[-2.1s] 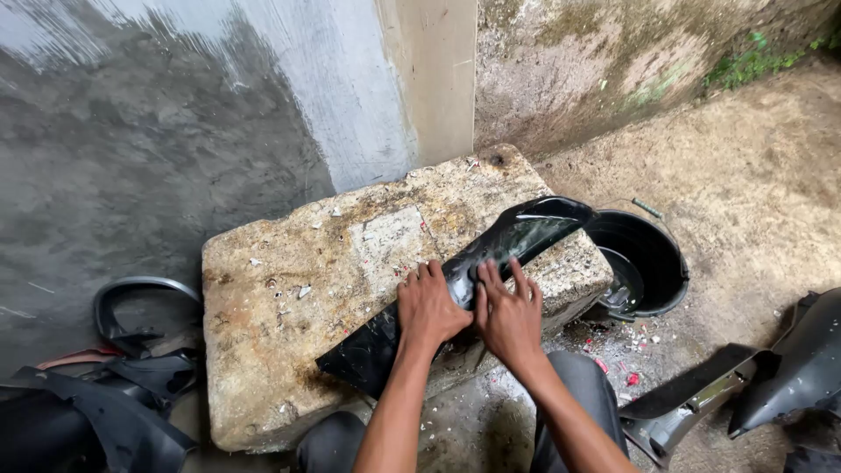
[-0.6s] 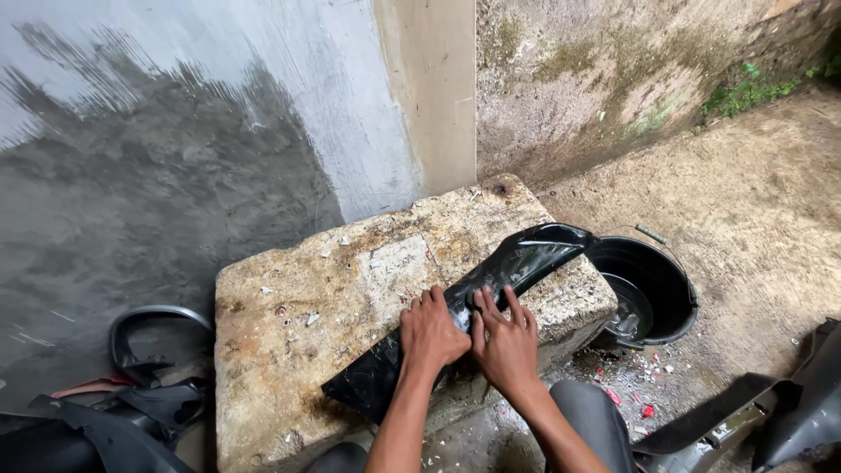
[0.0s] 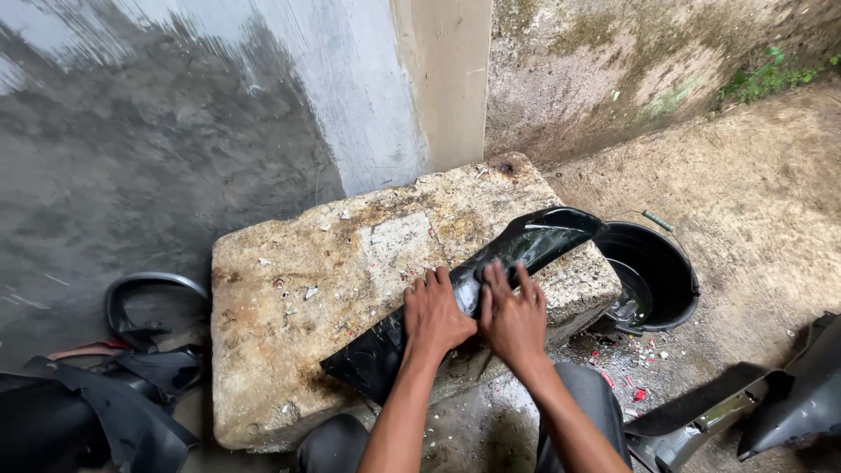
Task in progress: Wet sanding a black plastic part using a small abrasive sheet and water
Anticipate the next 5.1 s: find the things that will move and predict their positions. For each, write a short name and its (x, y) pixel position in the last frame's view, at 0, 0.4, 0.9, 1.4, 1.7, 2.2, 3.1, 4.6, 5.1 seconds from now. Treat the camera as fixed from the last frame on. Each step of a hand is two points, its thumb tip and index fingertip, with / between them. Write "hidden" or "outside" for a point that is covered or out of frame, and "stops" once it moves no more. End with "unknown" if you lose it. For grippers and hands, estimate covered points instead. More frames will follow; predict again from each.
small dark abrasive sheet: (488, 269) (484, 277) (486, 270) (489, 265) (502, 242) (506, 240) (493, 276) (489, 260) (497, 245)
left hand: (470, 311)/(440, 281) (476, 312)/(441, 279) (477, 312)/(440, 280) (472, 312)/(442, 280) (486, 318)/(442, 280) stops
right hand: (487, 290)/(487, 266) (484, 297)/(484, 274) (486, 291)/(485, 267) (487, 286)/(487, 262) (500, 255)/(503, 236) (502, 256)/(508, 235) (505, 291)/(495, 277) (490, 285)/(482, 262) (496, 271)/(489, 250)

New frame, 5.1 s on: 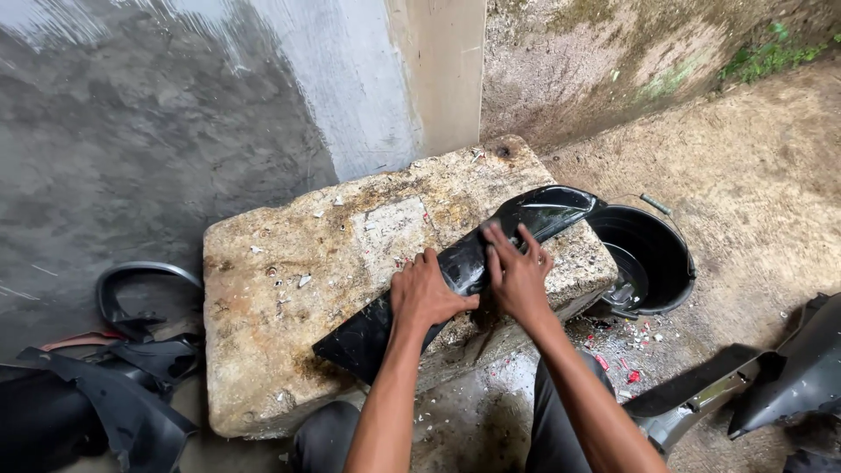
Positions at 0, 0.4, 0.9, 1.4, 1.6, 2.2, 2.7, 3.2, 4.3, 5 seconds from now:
small dark abrasive sheet: (489, 229) (486, 218) (486, 221) (486, 222) (488, 246) (488, 257) (486, 251) (486, 248) (486, 253) (498, 224)
right hand: (488, 255)/(480, 233) (486, 235)/(480, 219) (486, 239)/(481, 222) (485, 238)/(480, 222) (486, 274)/(479, 252) (487, 283)/(482, 259) (483, 275)/(478, 253) (484, 275)/(479, 252) (482, 275)/(480, 253) (491, 242)/(492, 222)

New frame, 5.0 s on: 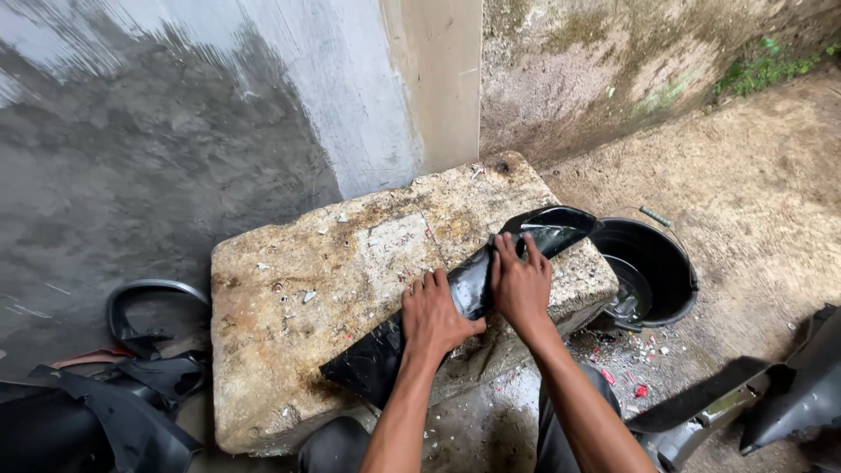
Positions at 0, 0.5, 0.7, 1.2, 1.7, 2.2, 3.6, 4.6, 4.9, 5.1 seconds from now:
small dark abrasive sheet: (503, 240) (502, 245) (497, 258) (497, 260) (498, 265) (501, 267) (501, 258) (504, 264) (506, 245) (502, 263)
right hand: (496, 258)/(497, 238) (496, 259)/(498, 241) (494, 281)/(495, 260) (494, 281)/(494, 260) (493, 287)/(492, 265) (495, 289)/(494, 267) (497, 278)/(497, 258) (496, 284)/(498, 265) (499, 262)/(501, 244) (495, 284)/(495, 264)

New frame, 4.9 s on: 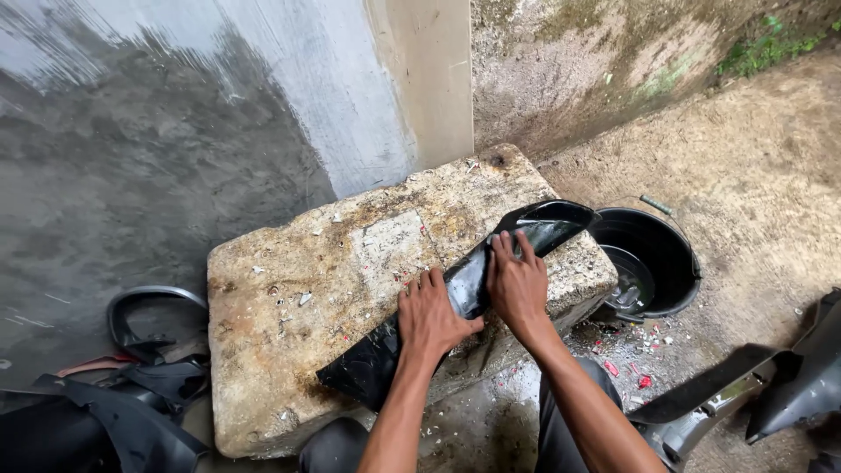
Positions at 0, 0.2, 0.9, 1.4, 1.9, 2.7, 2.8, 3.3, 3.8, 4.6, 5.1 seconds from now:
small dark abrasive sheet: (499, 239) (495, 258) (495, 243) (495, 244) (495, 246) (494, 266) (498, 256) (490, 265) stops
right hand: (493, 257)/(495, 239) (489, 280)/(489, 259) (490, 261)/(492, 242) (492, 261)/(492, 242) (493, 263)/(493, 244) (492, 289)/(488, 267) (494, 274)/(490, 253) (487, 284)/(484, 263) stops

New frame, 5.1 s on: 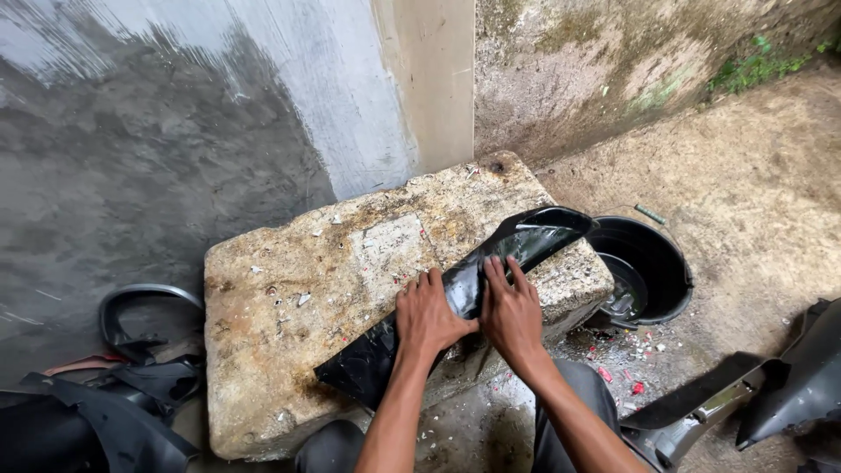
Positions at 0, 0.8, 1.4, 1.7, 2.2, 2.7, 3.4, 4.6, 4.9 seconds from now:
small dark abrasive sheet: (490, 264) (497, 262) (494, 254) (493, 271) (490, 271) (492, 265) (491, 262) (491, 283) (494, 255)
right hand: (487, 287)/(486, 263) (494, 281)/(492, 260) (490, 270)/(489, 251) (491, 291)/(487, 272) (487, 291)/(485, 270) (490, 283)/(485, 265) (489, 281)/(486, 261) (490, 307)/(487, 281) (490, 272)/(487, 252)

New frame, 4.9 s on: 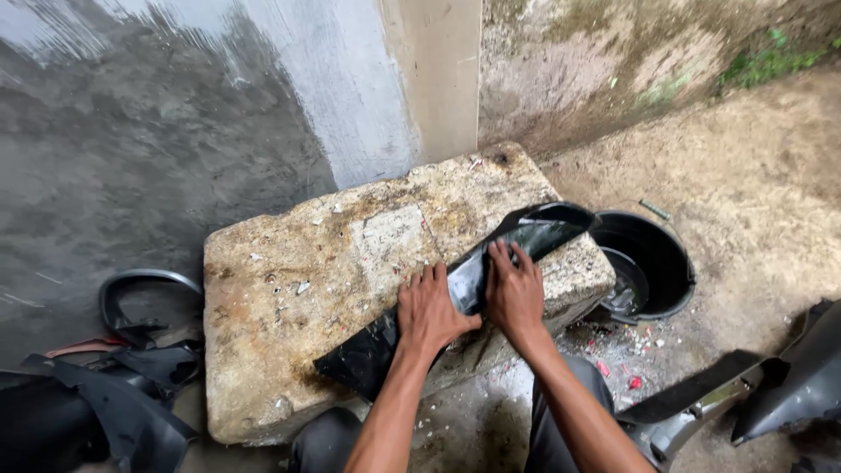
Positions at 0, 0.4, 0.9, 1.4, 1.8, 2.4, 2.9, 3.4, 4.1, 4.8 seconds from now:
small dark abrasive sheet: (497, 248) (494, 268) (493, 273) (493, 253) (534, 222) (545, 251) (546, 268) (513, 281) (536, 262) (486, 270)
right hand: (492, 265)/(490, 245) (491, 287)/(487, 267) (492, 295)/(487, 271) (491, 270)/(485, 251) (532, 232)/(527, 217) (559, 250)/(545, 248) (527, 266)/(533, 259) (520, 288)/(516, 301) (536, 271)/(535, 258) (489, 291)/(477, 268)

